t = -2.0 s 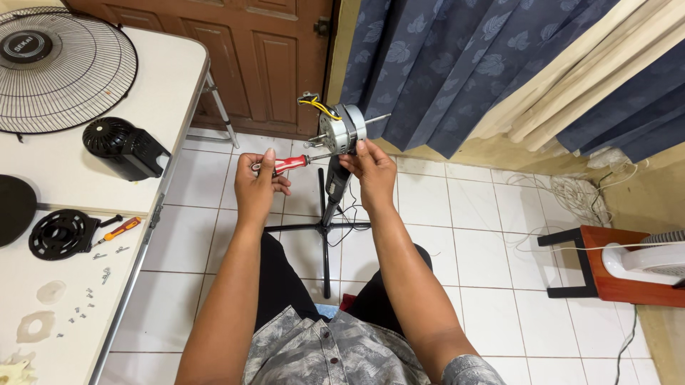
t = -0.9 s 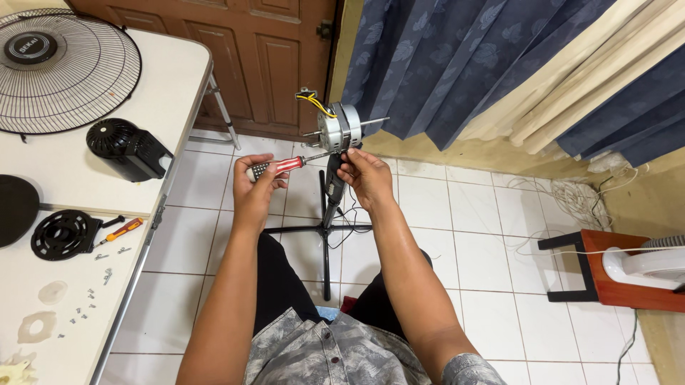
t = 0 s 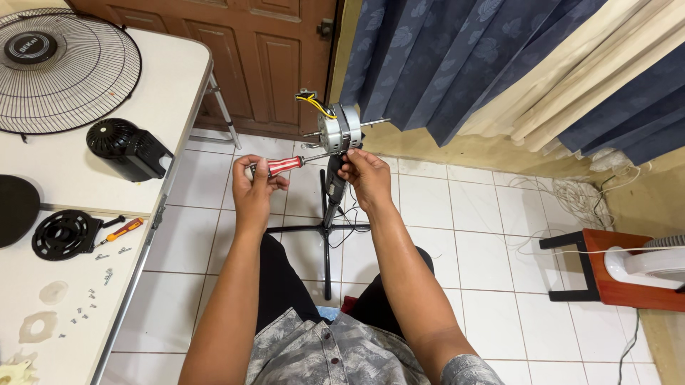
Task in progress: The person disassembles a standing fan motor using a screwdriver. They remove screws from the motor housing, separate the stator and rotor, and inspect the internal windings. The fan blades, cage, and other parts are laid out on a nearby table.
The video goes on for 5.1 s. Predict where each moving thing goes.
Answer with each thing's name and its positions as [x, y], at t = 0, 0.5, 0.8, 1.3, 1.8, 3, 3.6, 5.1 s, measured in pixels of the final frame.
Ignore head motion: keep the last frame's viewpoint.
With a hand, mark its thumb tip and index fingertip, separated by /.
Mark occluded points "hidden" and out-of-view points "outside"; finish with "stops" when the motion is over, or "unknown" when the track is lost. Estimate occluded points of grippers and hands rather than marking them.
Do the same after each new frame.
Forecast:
left hand: [262, 160]/[261, 159] [275, 173]/[259, 154] [273, 167]/[265, 167] [280, 175]/[267, 161] [280, 179]/[271, 168] [279, 177]/[261, 159] [273, 174]/[252, 157] [276, 176]/[262, 163]

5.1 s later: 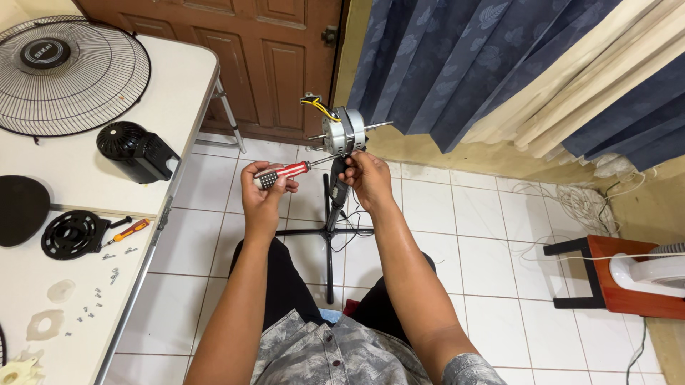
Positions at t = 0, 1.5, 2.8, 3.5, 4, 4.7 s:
left hand: [282, 177]/[268, 164] [279, 178]/[276, 180] [281, 178]/[275, 174] stops

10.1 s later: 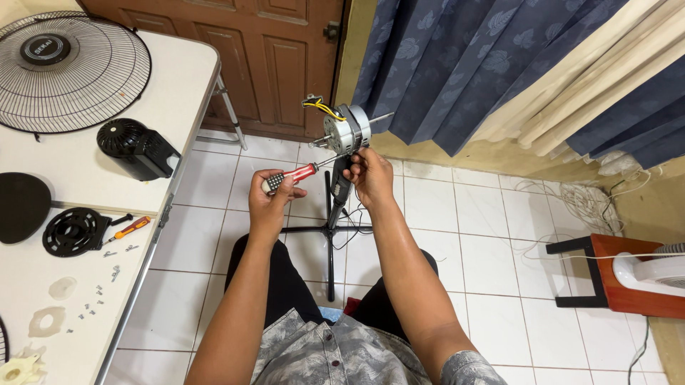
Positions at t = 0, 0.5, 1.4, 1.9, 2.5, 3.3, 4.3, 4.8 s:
red and white screwdriver: [300, 173] [300, 174] [301, 173] [299, 172] [295, 169] [292, 168] [288, 164] [287, 164]
left hand: [289, 177]/[282, 173] [290, 179]/[282, 173] [282, 173]/[283, 172] [277, 168]/[279, 171] [276, 168]/[271, 166] [272, 166]/[271, 167] [266, 161]/[265, 157] [258, 155]/[263, 155]

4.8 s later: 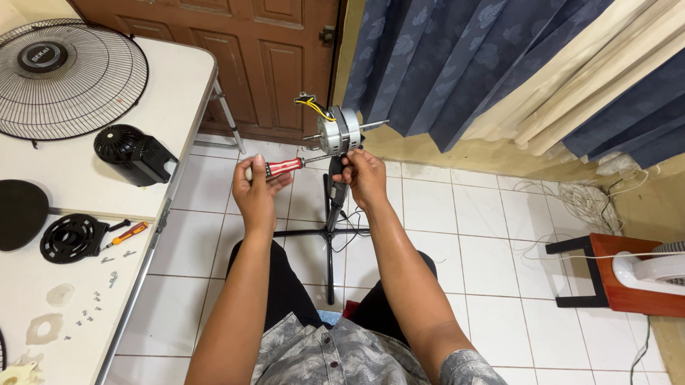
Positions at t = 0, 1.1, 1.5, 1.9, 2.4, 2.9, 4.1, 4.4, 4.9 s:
left hand: [256, 158]/[261, 158] [257, 159]/[260, 161] [258, 159]/[260, 162] [257, 160]/[259, 163] [256, 164]/[256, 153] [263, 166]/[261, 161] [265, 166]/[260, 162] [267, 172]/[261, 159] [262, 165]/[264, 163]

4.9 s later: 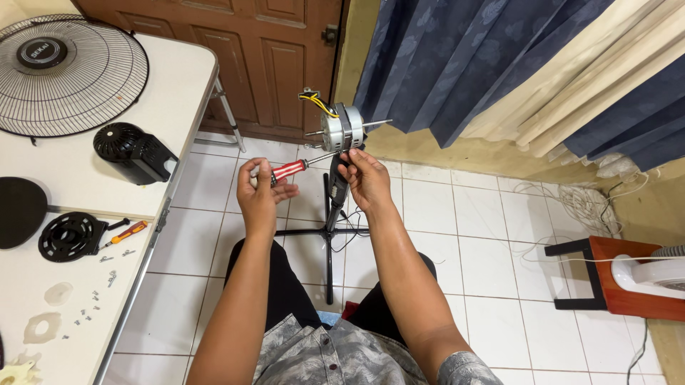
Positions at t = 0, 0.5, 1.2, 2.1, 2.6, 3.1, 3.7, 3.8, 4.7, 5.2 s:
left hand: [264, 165]/[266, 163] [270, 172]/[265, 165] [268, 166]/[267, 167] [270, 167]/[270, 167] [271, 167]/[271, 167] [277, 170]/[270, 168] [273, 169]/[267, 170] stops
right hand: [354, 151]/[350, 151] [356, 152]/[352, 152] [354, 151]/[351, 153] [361, 158]/[360, 159] [372, 157]/[362, 158] [368, 153]/[355, 154] [359, 160]/[349, 160] [357, 159]/[348, 160] [344, 163]/[338, 162] [338, 165]/[332, 166]

